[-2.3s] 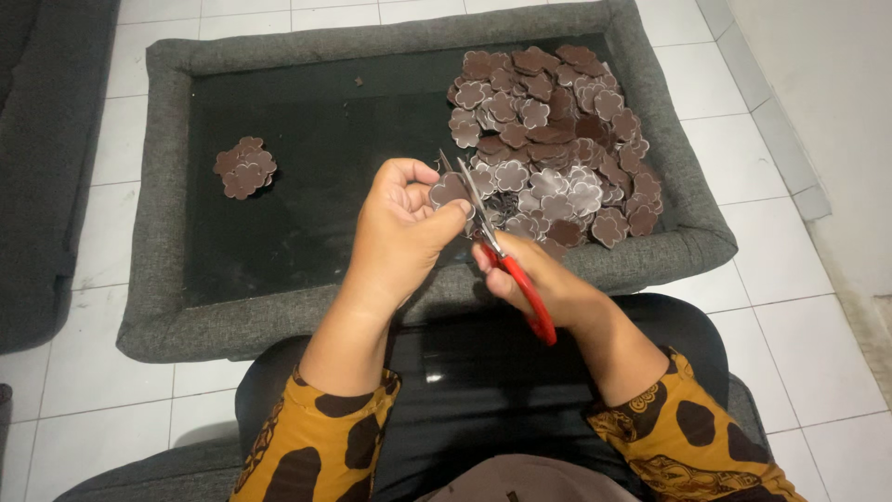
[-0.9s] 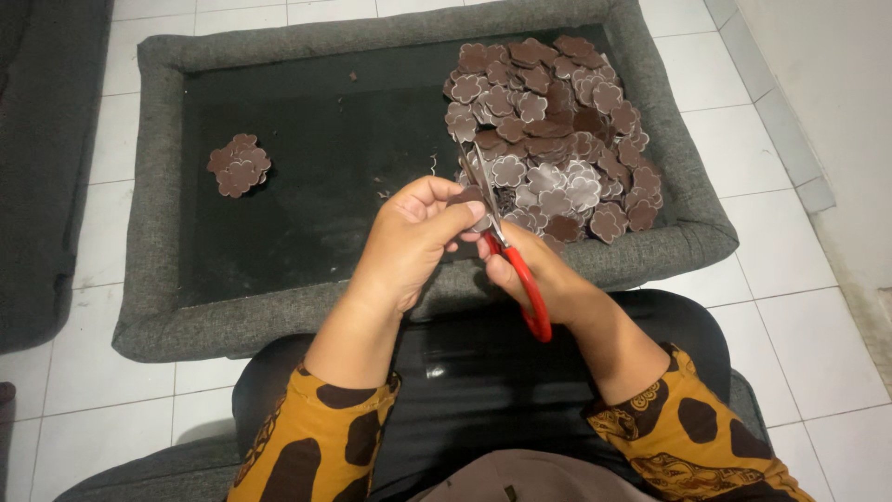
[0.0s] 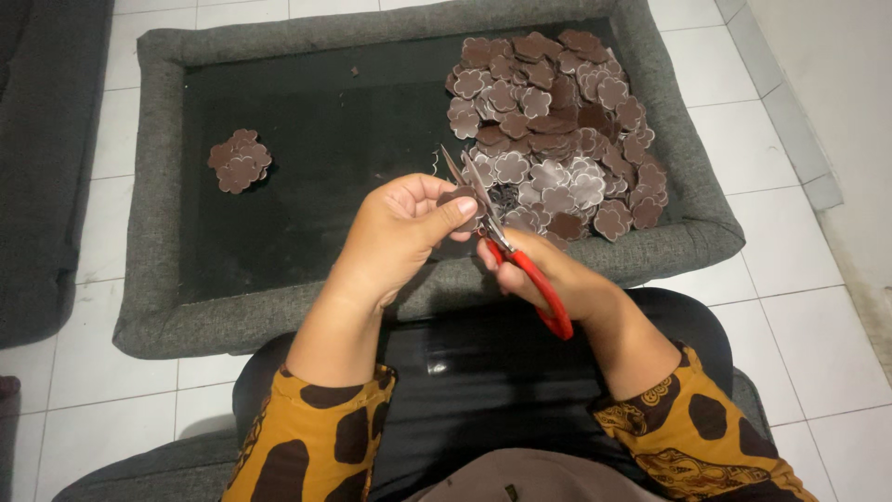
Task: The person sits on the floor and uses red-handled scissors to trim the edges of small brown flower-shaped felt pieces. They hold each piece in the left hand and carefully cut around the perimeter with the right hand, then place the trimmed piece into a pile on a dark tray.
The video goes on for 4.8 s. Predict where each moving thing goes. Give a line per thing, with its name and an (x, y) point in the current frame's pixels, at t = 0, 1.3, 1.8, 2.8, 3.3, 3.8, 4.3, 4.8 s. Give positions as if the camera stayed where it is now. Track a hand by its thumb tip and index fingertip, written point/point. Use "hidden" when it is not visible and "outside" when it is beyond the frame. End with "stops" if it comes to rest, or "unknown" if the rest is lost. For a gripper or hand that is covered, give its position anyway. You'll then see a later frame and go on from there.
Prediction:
brown flower-shaped felt piece: (461, 208) (462, 204) (463, 206) (465, 203) (467, 203) (470, 203) (450, 187) (454, 191)
left hand: (467, 205)/(467, 198) (467, 195)/(465, 192) (462, 193)/(468, 194) (467, 188)/(473, 190) (470, 186)/(476, 185) (471, 186)/(477, 187) (466, 182)/(466, 177) (469, 189)/(461, 186)
right hand: (500, 277)/(491, 270) (489, 258)/(494, 265) (497, 265)/(489, 269) (488, 254)/(490, 259) (484, 252)/(487, 260) (491, 249)/(474, 241) (494, 257)/(490, 254) (489, 260)/(490, 260)

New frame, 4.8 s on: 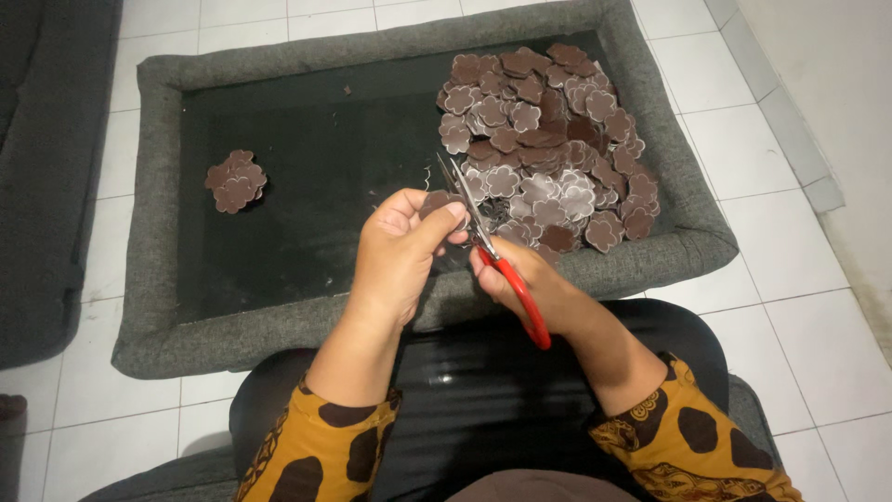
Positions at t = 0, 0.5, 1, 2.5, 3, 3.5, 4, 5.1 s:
left hand: (457, 208)/(449, 205) (457, 206)/(448, 204) (454, 206)/(454, 200) (450, 220)/(424, 193) (445, 219)/(419, 197) (446, 222)/(417, 199) (447, 222)/(418, 199) (459, 216)/(457, 214)
right hand: (480, 277)/(482, 276) (479, 269)/(482, 276) (477, 264)/(478, 269) (479, 289)/(486, 288) (482, 285)/(488, 289) (479, 297)/(488, 289) (477, 297)/(488, 288) (492, 296)/(481, 279)

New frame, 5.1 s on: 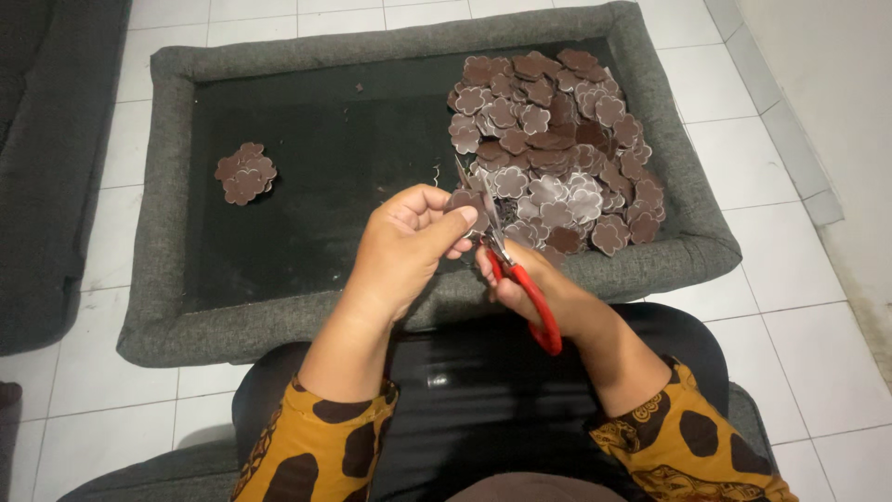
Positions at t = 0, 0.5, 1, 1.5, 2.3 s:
left hand: (468, 214)/(466, 213) (466, 218)/(458, 203) (465, 222)/(441, 201) (462, 219)/(437, 201) (472, 221)/(464, 215)

